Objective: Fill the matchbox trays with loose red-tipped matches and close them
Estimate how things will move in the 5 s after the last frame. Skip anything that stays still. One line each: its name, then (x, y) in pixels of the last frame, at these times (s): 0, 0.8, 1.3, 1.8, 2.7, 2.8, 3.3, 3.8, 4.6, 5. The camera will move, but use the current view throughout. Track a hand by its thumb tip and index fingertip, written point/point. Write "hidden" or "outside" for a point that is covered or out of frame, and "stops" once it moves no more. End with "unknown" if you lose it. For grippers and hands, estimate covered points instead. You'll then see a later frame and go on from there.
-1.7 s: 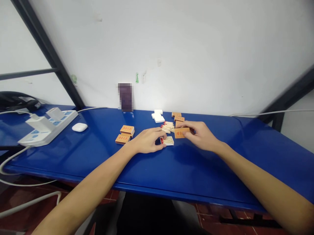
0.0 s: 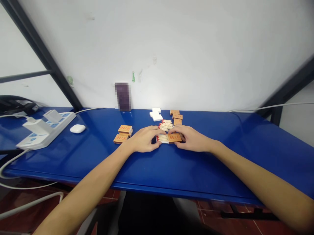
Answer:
orange matchbox sleeve: (175, 138) (172, 138) (170, 140) (168, 141) (167, 141) (166, 143) (128, 127) (119, 136) stops
empty white matchbox tray: (158, 117) (158, 117) (158, 117) (158, 117) (158, 117) (158, 117) (158, 117) (158, 117) (159, 117) (154, 123)
left hand: (159, 142)/(166, 135) (166, 143)/(169, 135) (169, 150)/(168, 136) (169, 153)/(168, 139) (169, 150)/(168, 140) (169, 150)/(167, 141) (131, 134)/(131, 125) (118, 142)/(121, 129) (152, 125)/(161, 119) (155, 127)/(157, 124)
right hand: (177, 142)/(169, 137) (174, 144)/(167, 136) (171, 146)/(164, 136) (170, 146)/(163, 133) (167, 147)/(163, 134) (168, 146)/(162, 134) (176, 133)/(186, 133) (178, 133)/(184, 138) (174, 133)/(169, 128) (172, 136)/(166, 130)

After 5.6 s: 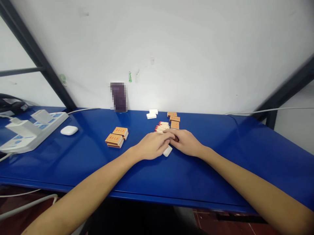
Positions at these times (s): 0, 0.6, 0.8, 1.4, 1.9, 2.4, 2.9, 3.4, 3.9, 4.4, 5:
left hand: (169, 141)/(175, 141) (151, 127)/(154, 127) (152, 129)/(155, 129) (154, 131)/(158, 131) (152, 131)/(157, 133) (154, 132)/(157, 133) (155, 132)/(157, 133) (155, 133)/(157, 134) stops
right hand: (170, 140)/(164, 137) (170, 140)/(164, 136) (170, 140)/(164, 135) (166, 141)/(170, 146) (167, 138)/(163, 140) (169, 137)/(162, 134) (169, 138)/(162, 136) stops

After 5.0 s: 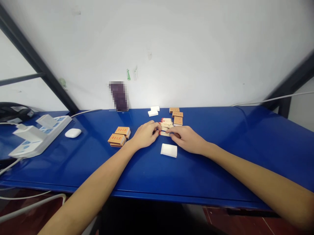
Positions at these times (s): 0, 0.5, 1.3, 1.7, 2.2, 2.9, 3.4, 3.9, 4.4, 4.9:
left hand: (157, 131)/(160, 132) (155, 128)/(159, 128) (153, 128)/(158, 127) (154, 127)/(158, 127) (155, 129)/(157, 129) (154, 125)/(160, 123) (153, 128)/(157, 128) (157, 129)/(156, 130) (152, 128)/(156, 128) (153, 127)/(157, 128)

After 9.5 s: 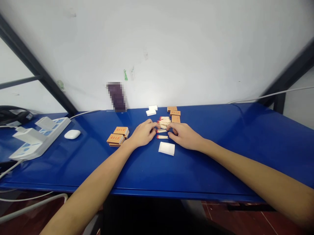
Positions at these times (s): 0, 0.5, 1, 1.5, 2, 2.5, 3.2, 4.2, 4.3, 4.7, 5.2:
left hand: (155, 130)/(160, 129) (155, 129)/(161, 129) (156, 129)/(161, 132) (156, 129)/(160, 132) (163, 139)/(162, 135) (164, 138)/(161, 134) (164, 137)/(162, 134) (164, 137)/(162, 136) (163, 136)/(162, 136) (163, 136)/(162, 136) (162, 136)/(164, 135)
right hand: (170, 133)/(168, 133) (170, 133)/(165, 130) (169, 133)/(164, 132) (165, 135)/(166, 136) (164, 137)/(167, 137) (165, 136)/(167, 136) (166, 136)/(165, 136) stops

